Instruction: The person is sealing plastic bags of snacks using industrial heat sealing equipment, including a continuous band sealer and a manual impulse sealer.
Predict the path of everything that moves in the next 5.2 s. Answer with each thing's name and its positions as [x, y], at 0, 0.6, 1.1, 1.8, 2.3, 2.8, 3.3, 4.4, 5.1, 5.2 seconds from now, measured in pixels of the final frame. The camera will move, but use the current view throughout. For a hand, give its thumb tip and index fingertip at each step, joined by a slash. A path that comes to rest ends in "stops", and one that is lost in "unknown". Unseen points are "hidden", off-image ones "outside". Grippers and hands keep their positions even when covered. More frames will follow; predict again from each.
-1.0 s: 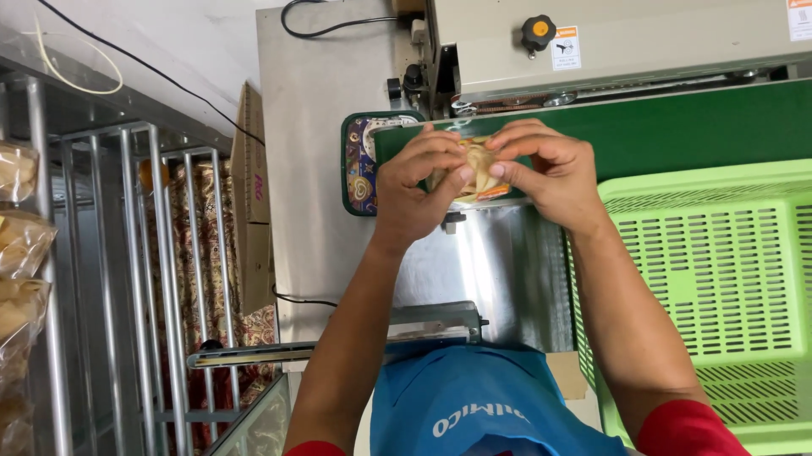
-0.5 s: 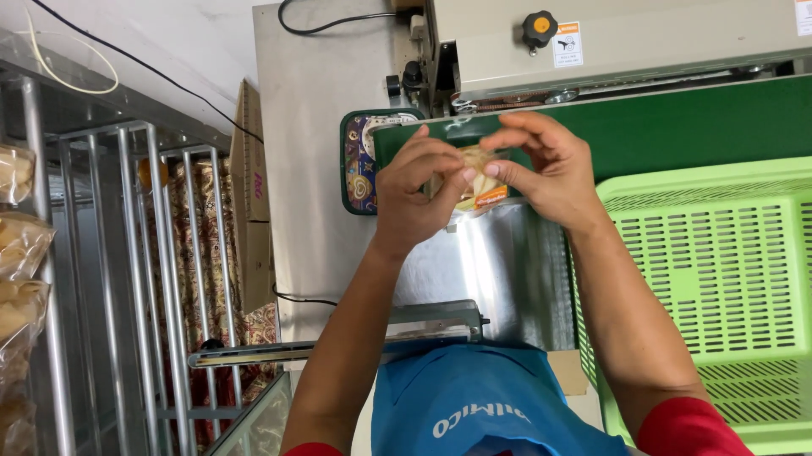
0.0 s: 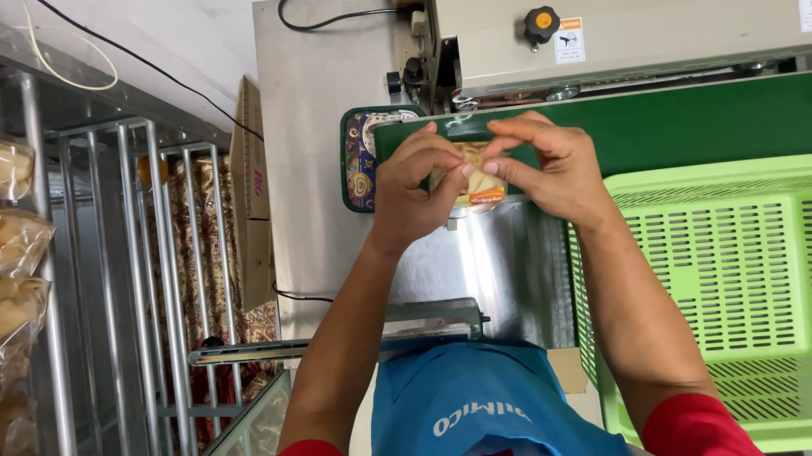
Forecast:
clear snack bag with orange label: [475, 179] [466, 188] [451, 201] [455, 187] [461, 188] [461, 189] [460, 197] [443, 313] [389, 278] [383, 278]
left hand: [473, 165]/[465, 168] [460, 170]/[454, 166] [444, 175]/[441, 169] [446, 163]/[442, 160] [459, 164]/[447, 163] [452, 165]/[452, 159] [444, 166]/[451, 161] [427, 268]/[429, 266] [385, 311]/[382, 313] [379, 313]/[377, 313]
right hand: [482, 168]/[491, 127] [492, 161]/[489, 140] [457, 177]/[461, 163] [479, 149]/[476, 140] [469, 161]/[475, 136] [483, 157]/[475, 156] [481, 168]/[480, 169] [465, 277]/[459, 275] [408, 317]/[405, 319] [402, 317]/[398, 319]

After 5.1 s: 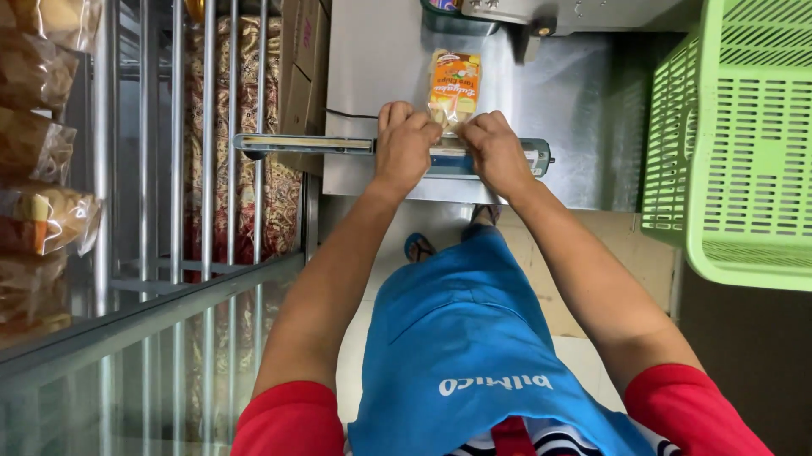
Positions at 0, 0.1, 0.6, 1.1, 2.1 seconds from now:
clear snack bag with orange label: [454, 89] [447, 89] stops
left hand: [441, 132]/[436, 138] [435, 133]/[430, 137] [423, 158]/[426, 155] [428, 177]/[430, 160] [435, 191]/[440, 169]
right hand: [467, 137]/[463, 141] [460, 138]/[454, 142] [453, 156]/[445, 157] [448, 161]/[440, 157] [384, 160]/[372, 150]

